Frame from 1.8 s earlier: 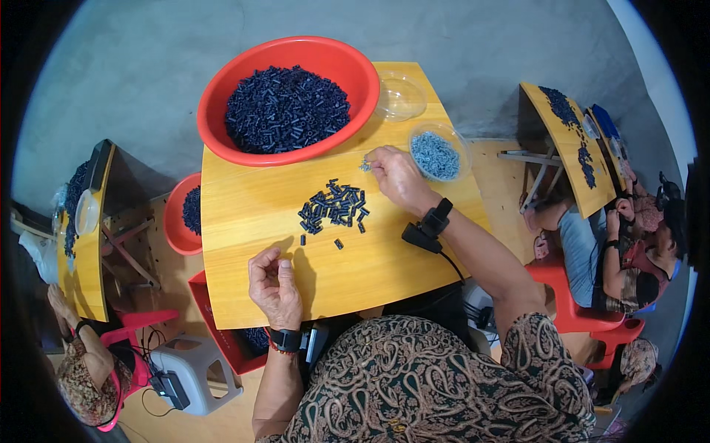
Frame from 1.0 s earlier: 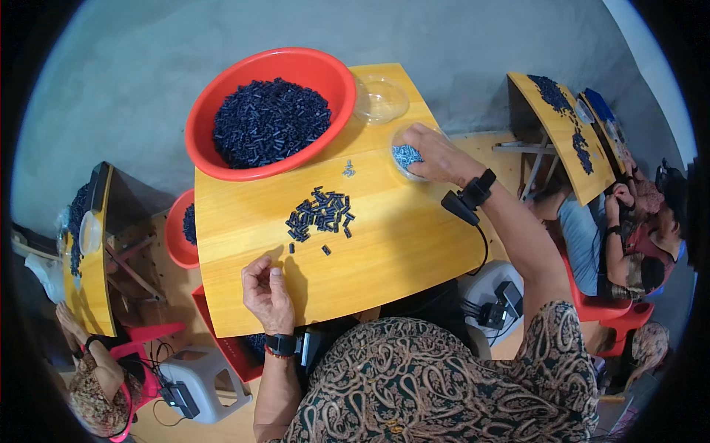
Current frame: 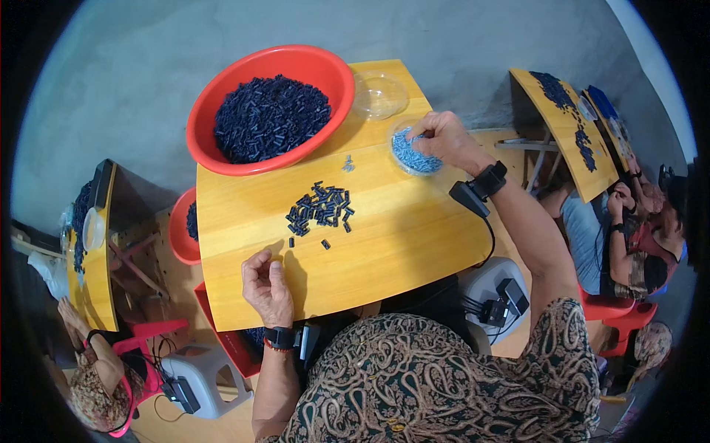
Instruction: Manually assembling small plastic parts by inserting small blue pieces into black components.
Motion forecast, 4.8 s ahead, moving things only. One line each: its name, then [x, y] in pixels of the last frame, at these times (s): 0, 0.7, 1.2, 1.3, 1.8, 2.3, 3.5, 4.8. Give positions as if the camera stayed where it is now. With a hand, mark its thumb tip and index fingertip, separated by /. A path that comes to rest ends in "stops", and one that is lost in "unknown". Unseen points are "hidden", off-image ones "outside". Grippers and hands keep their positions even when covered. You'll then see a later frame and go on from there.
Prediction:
small black plastic component: [292, 243] [292, 243] [292, 243] [292, 243] [292, 243] [292, 243] hidden [325, 277]
pinch of small light blue pieces: [416, 138] [366, 193] [367, 186] stops
tiny light blue insert: hidden hidden hidden hidden hidden hidden [365, 243] [330, 270]
left hand: [274, 261]/[268, 254] [274, 264]/[269, 256] [273, 264]/[268, 257] [273, 264]/[268, 257] [275, 263]/[269, 256] [278, 264]/[272, 257] [286, 241]/[284, 237] [322, 276]/[320, 268]
right hand: [415, 146]/[409, 138] [376, 198]/[364, 188] [387, 199]/[374, 194] [387, 198]/[374, 193] [366, 169]/[356, 161] [345, 168]/[346, 167] [369, 244]/[374, 240] [336, 268]/[333, 263]

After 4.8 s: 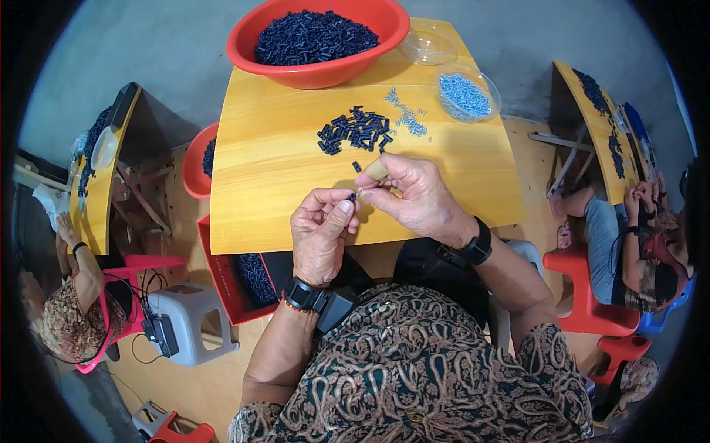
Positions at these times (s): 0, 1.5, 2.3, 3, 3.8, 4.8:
left hand: [345, 203]/[345, 194] [345, 205]/[343, 197] [351, 206]/[344, 201] [351, 210]/[346, 206] stops
right hand: [366, 193]/[363, 186] [366, 194]/[367, 190] [368, 199]/[363, 194] [372, 205]/[367, 199] [369, 210]/[368, 207] [370, 207]/[367, 201]

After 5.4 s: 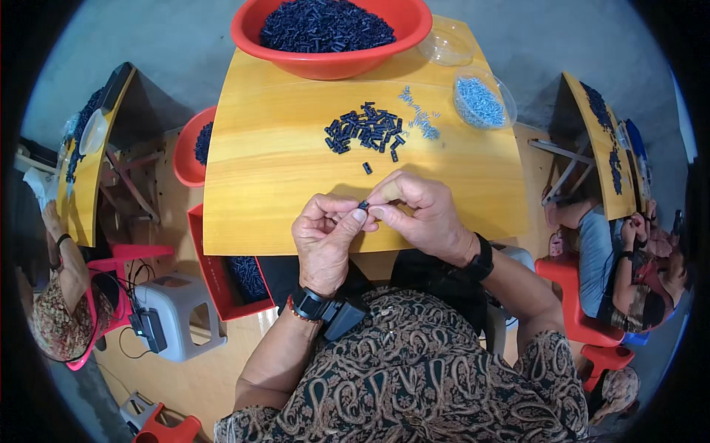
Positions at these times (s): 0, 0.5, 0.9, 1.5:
right hand: [376, 208]/[376, 206] [383, 218]/[379, 214] [383, 214]/[379, 207] [380, 190]/[376, 185]

